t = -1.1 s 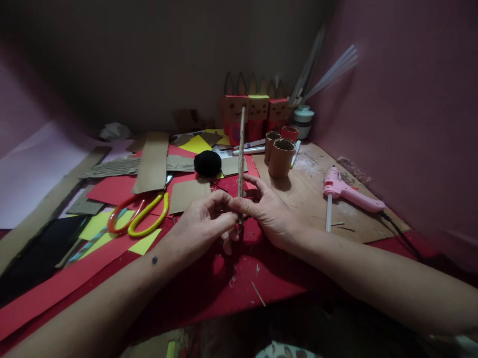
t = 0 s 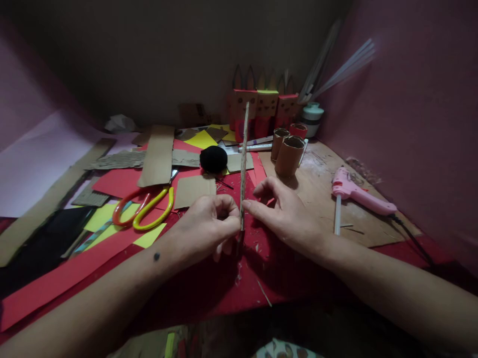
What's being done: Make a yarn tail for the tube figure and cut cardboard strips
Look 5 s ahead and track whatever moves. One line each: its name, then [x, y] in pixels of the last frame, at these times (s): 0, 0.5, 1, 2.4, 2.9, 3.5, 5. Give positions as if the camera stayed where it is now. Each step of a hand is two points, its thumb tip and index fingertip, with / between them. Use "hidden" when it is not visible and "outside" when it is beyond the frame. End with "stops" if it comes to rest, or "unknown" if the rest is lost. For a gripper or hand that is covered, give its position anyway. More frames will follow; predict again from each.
brown corrugated cardboard strip: [244, 169] [245, 168] [243, 167] [242, 165] [242, 165] [245, 164] [246, 157]
right hand: [242, 204]/[252, 201] [251, 223]/[255, 231] [248, 221]/[254, 228] [252, 223]/[255, 233] stops

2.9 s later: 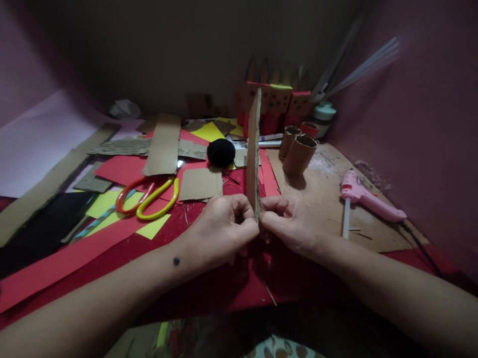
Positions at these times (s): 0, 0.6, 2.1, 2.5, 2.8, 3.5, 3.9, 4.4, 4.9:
brown corrugated cardboard strip: [254, 159] [257, 158] [258, 151] [257, 148] [253, 149] [251, 155] [257, 155] stops
left hand: [253, 228]/[252, 228] [252, 229]/[250, 225] [244, 223]/[245, 229] [245, 222]/[242, 230] [245, 225]/[242, 233] [247, 217]/[242, 224] [245, 214]/[244, 218] [242, 210]/[241, 218] [241, 206]/[245, 213]
right hand: [262, 222]/[264, 230] [262, 222]/[265, 229] [259, 223]/[265, 229] [257, 222]/[260, 231] [255, 227]/[261, 239] [260, 224]/[259, 234] [256, 225]/[257, 237] [257, 228]/[257, 239] [258, 228]/[254, 237]

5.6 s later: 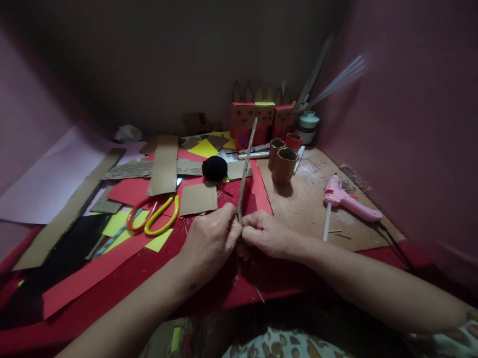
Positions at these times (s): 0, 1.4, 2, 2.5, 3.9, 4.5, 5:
brown corrugated cardboard strip: [246, 172] [244, 179] [246, 180] [248, 183] stops
left hand: [234, 220]/[232, 231] [231, 223]/[230, 233] [233, 223]/[237, 225] [230, 217]/[235, 224] [234, 224]/[235, 229] [239, 220]/[239, 222] [239, 221]/[241, 222]
right hand: [246, 238]/[241, 250] [234, 223]/[237, 234] [237, 218]/[244, 233] [241, 219]/[242, 227] [249, 221]/[254, 227] [247, 217]/[252, 224] [249, 215]/[254, 222]

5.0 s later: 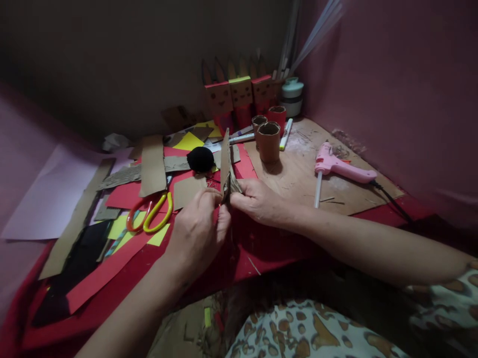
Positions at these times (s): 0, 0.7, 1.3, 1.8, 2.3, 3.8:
left hand: [223, 205]/[225, 206] [221, 208]/[221, 214] [227, 206]/[232, 185] [223, 203]/[233, 194] [229, 196]/[239, 187] [233, 188]/[236, 181]
right hand: [232, 198]/[237, 203] [230, 200]/[235, 203] [230, 195]/[223, 196] [222, 202]/[223, 191] [223, 194]/[221, 181] [236, 205]/[224, 199]

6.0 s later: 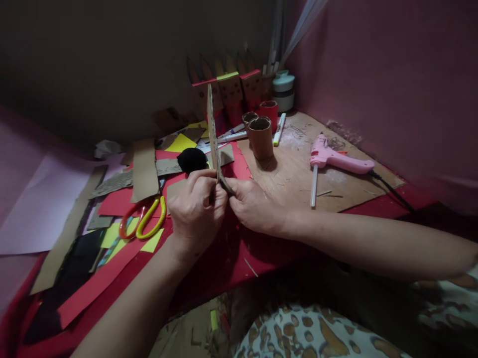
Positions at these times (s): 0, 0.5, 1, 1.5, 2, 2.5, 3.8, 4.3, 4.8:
brown corrugated cardboard strip: [214, 147] [218, 154] [219, 143] [223, 145] [224, 144] [221, 132] [217, 134] [220, 141] [229, 145]
left hand: [218, 185]/[223, 188] [216, 187]/[219, 192] [225, 191]/[226, 179] [225, 192]/[226, 181] [221, 190]/[225, 179] [224, 186]/[225, 169] [215, 203]/[221, 179] [220, 200]/[220, 190] [224, 202]/[226, 194]
right hand: [226, 196]/[216, 200] [224, 197]/[226, 202] [227, 196]/[216, 193] [231, 197]/[227, 197] [229, 197]/[223, 197] [229, 201]/[218, 188] [225, 190]/[231, 200] [221, 186]/[233, 201] [227, 187]/[240, 200]

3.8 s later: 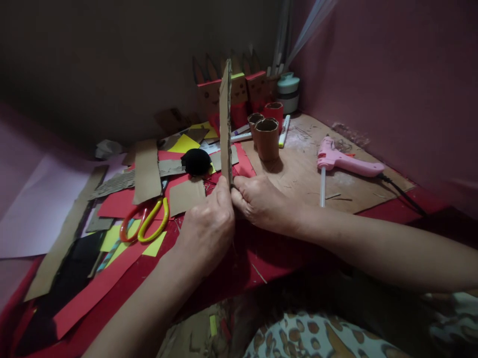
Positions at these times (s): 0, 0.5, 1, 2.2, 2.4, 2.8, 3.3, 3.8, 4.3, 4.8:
brown corrugated cardboard strip: [226, 134] [229, 141] [238, 146] [226, 136] [225, 142] [223, 139] [191, 159] [199, 170] [210, 168] [207, 146]
left hand: [222, 205]/[228, 181] [227, 202]/[226, 192] [231, 204]/[232, 195] [224, 198]/[229, 184] [225, 199]/[229, 182] [222, 201]/[226, 186] [194, 179]/[179, 149] [219, 191]/[222, 177] [220, 207]/[226, 188] [222, 200]/[226, 182]
right hand: [232, 192]/[239, 202] [229, 188]/[241, 203] [236, 189]/[249, 202] [229, 196]/[220, 188] [230, 200]/[223, 193] [230, 199]/[227, 198] [208, 216]/[201, 158] [225, 189]/[214, 166] [222, 197]/[208, 197] unknown

